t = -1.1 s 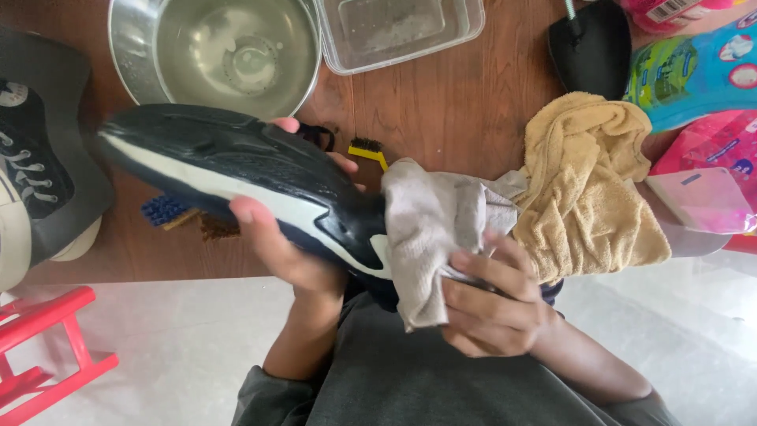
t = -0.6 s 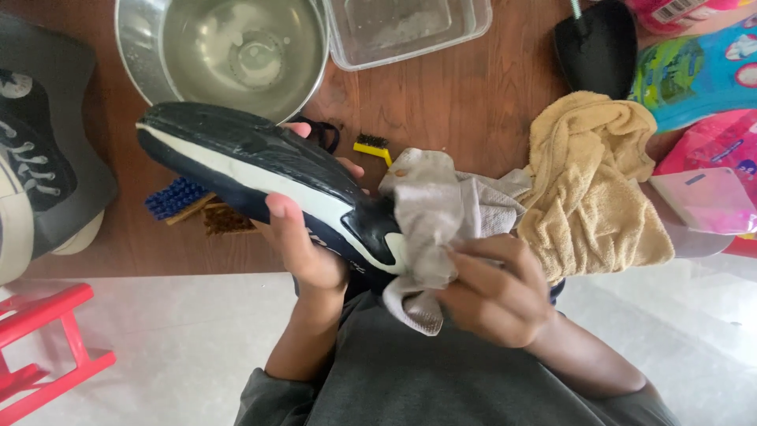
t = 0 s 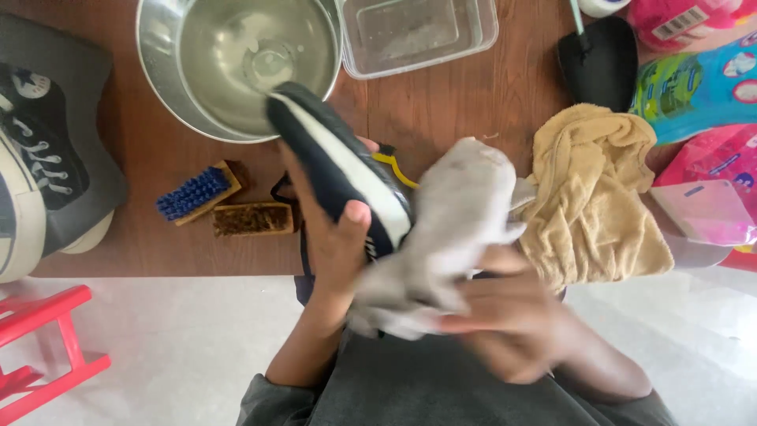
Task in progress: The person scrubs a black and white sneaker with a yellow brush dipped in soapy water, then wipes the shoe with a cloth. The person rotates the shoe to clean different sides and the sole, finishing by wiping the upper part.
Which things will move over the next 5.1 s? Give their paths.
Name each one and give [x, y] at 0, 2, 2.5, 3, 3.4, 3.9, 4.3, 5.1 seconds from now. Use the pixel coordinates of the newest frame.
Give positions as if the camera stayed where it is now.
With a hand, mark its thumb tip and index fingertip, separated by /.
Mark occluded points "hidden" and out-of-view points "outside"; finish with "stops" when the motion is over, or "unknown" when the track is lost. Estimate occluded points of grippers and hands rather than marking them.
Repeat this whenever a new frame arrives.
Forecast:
dark sneaker with white midsole: [341, 172] [400, 216] [387, 208] [338, 190] [431, 209] [544, 210] [510, 211] [268, 236]
light grey cloth: [447, 237] [529, 133] [466, 178] [526, 198] hidden hidden hidden [394, 304]
yellow long-handled brush: [396, 169] [396, 169] [396, 169] [396, 169] [411, 217] [420, 245] [376, 178] [376, 178]
left hand: [352, 207]/[294, 120] [395, 198]/[363, 107] [387, 201]/[359, 97] [277, 171]/[362, 124] [377, 202]/[358, 100] [424, 252]/[433, 246] [429, 298]/[408, 201] [381, 301]/[300, 234]
right hand: [543, 337]/[538, 328] [586, 92]/[584, 75] [477, 170]/[509, 147] [625, 246]/[553, 190] [480, 323]/[501, 192] [578, 313]/[560, 205] [515, 331]/[535, 236] [397, 348]/[389, 348]

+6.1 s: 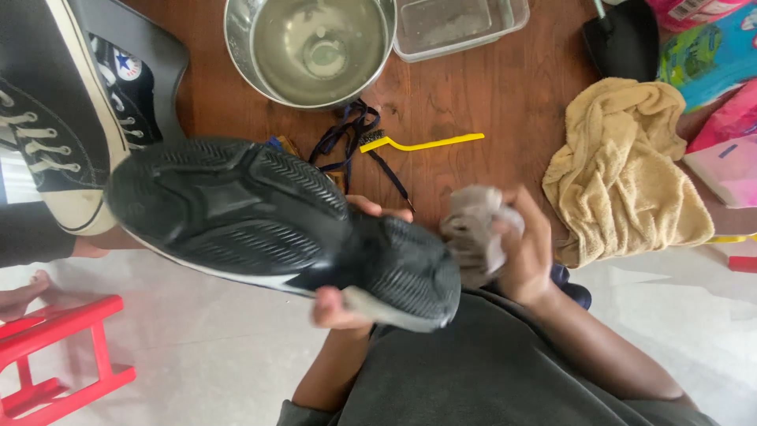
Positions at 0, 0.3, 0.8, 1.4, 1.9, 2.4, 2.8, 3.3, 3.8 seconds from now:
dark sneaker with white midsole: [284, 231] [305, 238] [340, 223] [362, 226] [352, 209] [287, 222] [293, 219] [345, 231] [374, 241]
light grey cloth: [477, 233] [425, 210] [458, 242] [433, 220] [434, 222] [482, 270] [452, 254] [434, 265] [431, 198]
left hand: [368, 279]/[380, 235] [358, 279]/[355, 235] [324, 245]/[379, 200] [347, 247]/[350, 210] [341, 235]/[336, 200] [251, 241]/[236, 201] [277, 247]/[274, 194] [336, 266]/[315, 210] [376, 268]/[332, 195]
right hand: [496, 230]/[488, 219] [454, 339]/[440, 214] [443, 278]/[466, 265] [434, 261]/[437, 242] [456, 259]/[459, 232] [518, 290]/[509, 280] [453, 286]/[459, 273] [445, 302]/[451, 291] [435, 230]/[425, 168]

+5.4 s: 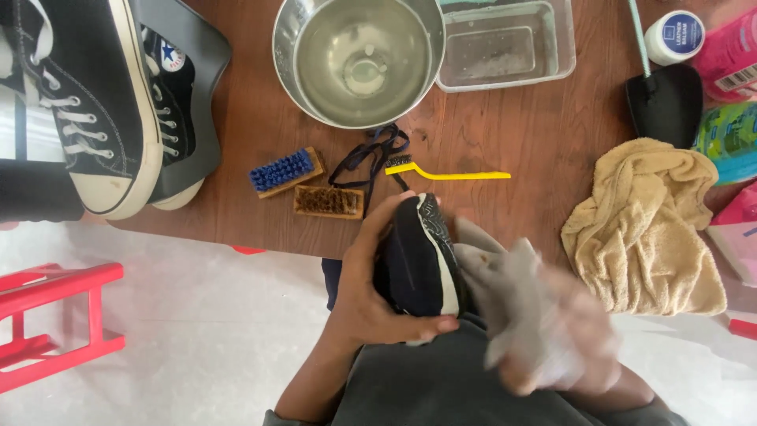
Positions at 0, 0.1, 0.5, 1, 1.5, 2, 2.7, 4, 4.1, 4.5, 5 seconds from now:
dark sneaker with white midsole: [419, 263] [423, 256] [442, 279] [338, 233] [345, 210] [347, 208] [344, 239] [318, 238] [332, 241] [378, 236] [380, 252]
light grey cloth: [515, 305] [478, 308] [498, 196] [431, 276] [424, 272] [436, 277] [461, 289] [450, 262] [456, 265] [506, 244] [420, 241]
left hand: [455, 324]/[415, 196] [453, 318]/[408, 195] [467, 340]/[434, 215] [354, 272]/[360, 188] [332, 258]/[382, 187] [337, 239]/[327, 201] [292, 261]/[344, 163] [267, 225]/[293, 142] [277, 227]/[297, 147] [302, 275]/[299, 177] [339, 259]/[348, 201]
right hand: [487, 277]/[492, 286] [391, 284]/[395, 298] [507, 230]/[503, 189] [451, 340]/[427, 333] [444, 352]/[408, 341] [435, 341]/[410, 324] [487, 347]/[472, 359] [422, 347]/[417, 264] [410, 346]/[419, 260] [451, 323]/[504, 263] [435, 283]/[423, 249]

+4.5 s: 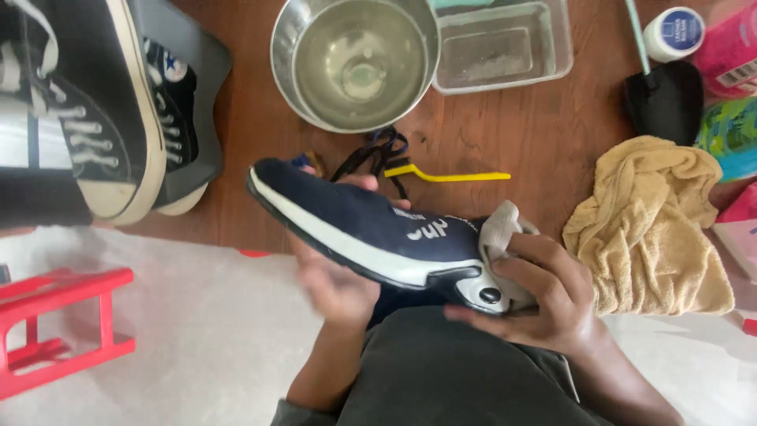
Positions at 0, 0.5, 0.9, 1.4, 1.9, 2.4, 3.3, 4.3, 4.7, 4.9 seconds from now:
dark sneaker with white midsole: [378, 239] [382, 255] [348, 244] [296, 262] [299, 270] [354, 241] [327, 240] [369, 264] [495, 198] [497, 201]
light grey cloth: [506, 246] [416, 243] [422, 252] [468, 226] [448, 212] [448, 204] [460, 272] [644, 82] stops
left hand: [304, 277]/[301, 181] [341, 261]/[350, 204] [291, 244]/[335, 228] [221, 239]/[230, 180] [235, 226]/[300, 238] [370, 280]/[347, 208] [376, 271]/[355, 274] [412, 294]/[338, 190] [409, 289]/[329, 167] [425, 282]/[356, 192]
right hand: [452, 326]/[504, 266] [433, 285]/[420, 251] [439, 332]/[403, 330] [509, 271]/[513, 320] [464, 309]/[444, 260] [477, 258]/[494, 276] [434, 300]/[436, 310] [544, 281]/[519, 165] [561, 237]/[593, 146] [603, 183]/[566, 129]

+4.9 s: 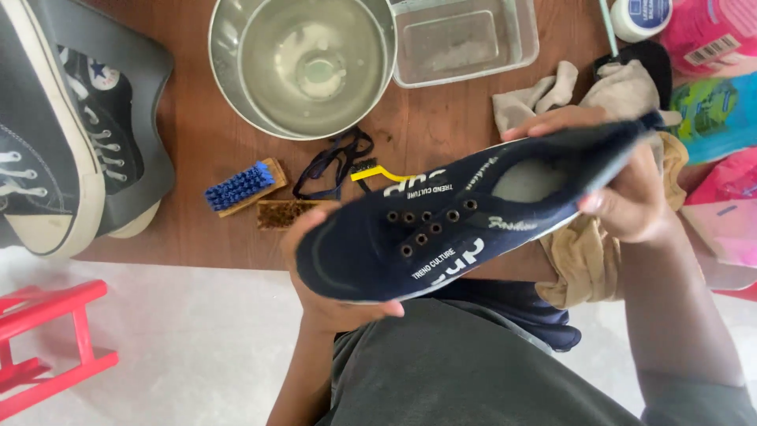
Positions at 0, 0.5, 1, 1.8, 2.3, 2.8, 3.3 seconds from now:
dark sneaker with white midsole: [467, 215] [461, 199] [479, 202] [390, 245] [390, 243] [435, 211] [448, 191]
yellow long-handled brush: [384, 175] [384, 175] [384, 175] [384, 171] [593, 62] outside [398, 1]
left hand: [399, 305]/[317, 217] [414, 292]/[356, 230] [439, 307]/[371, 232] [302, 299]/[281, 271] [331, 295]/[307, 268] [357, 235]/[370, 223] [395, 234]/[365, 174]
right hand: [573, 195]/[533, 134] [551, 175]/[501, 109] [540, 166]/[537, 143] [460, 174]/[471, 177] [695, 58]/[678, 46] outside/[631, 19] [452, 3]/outside

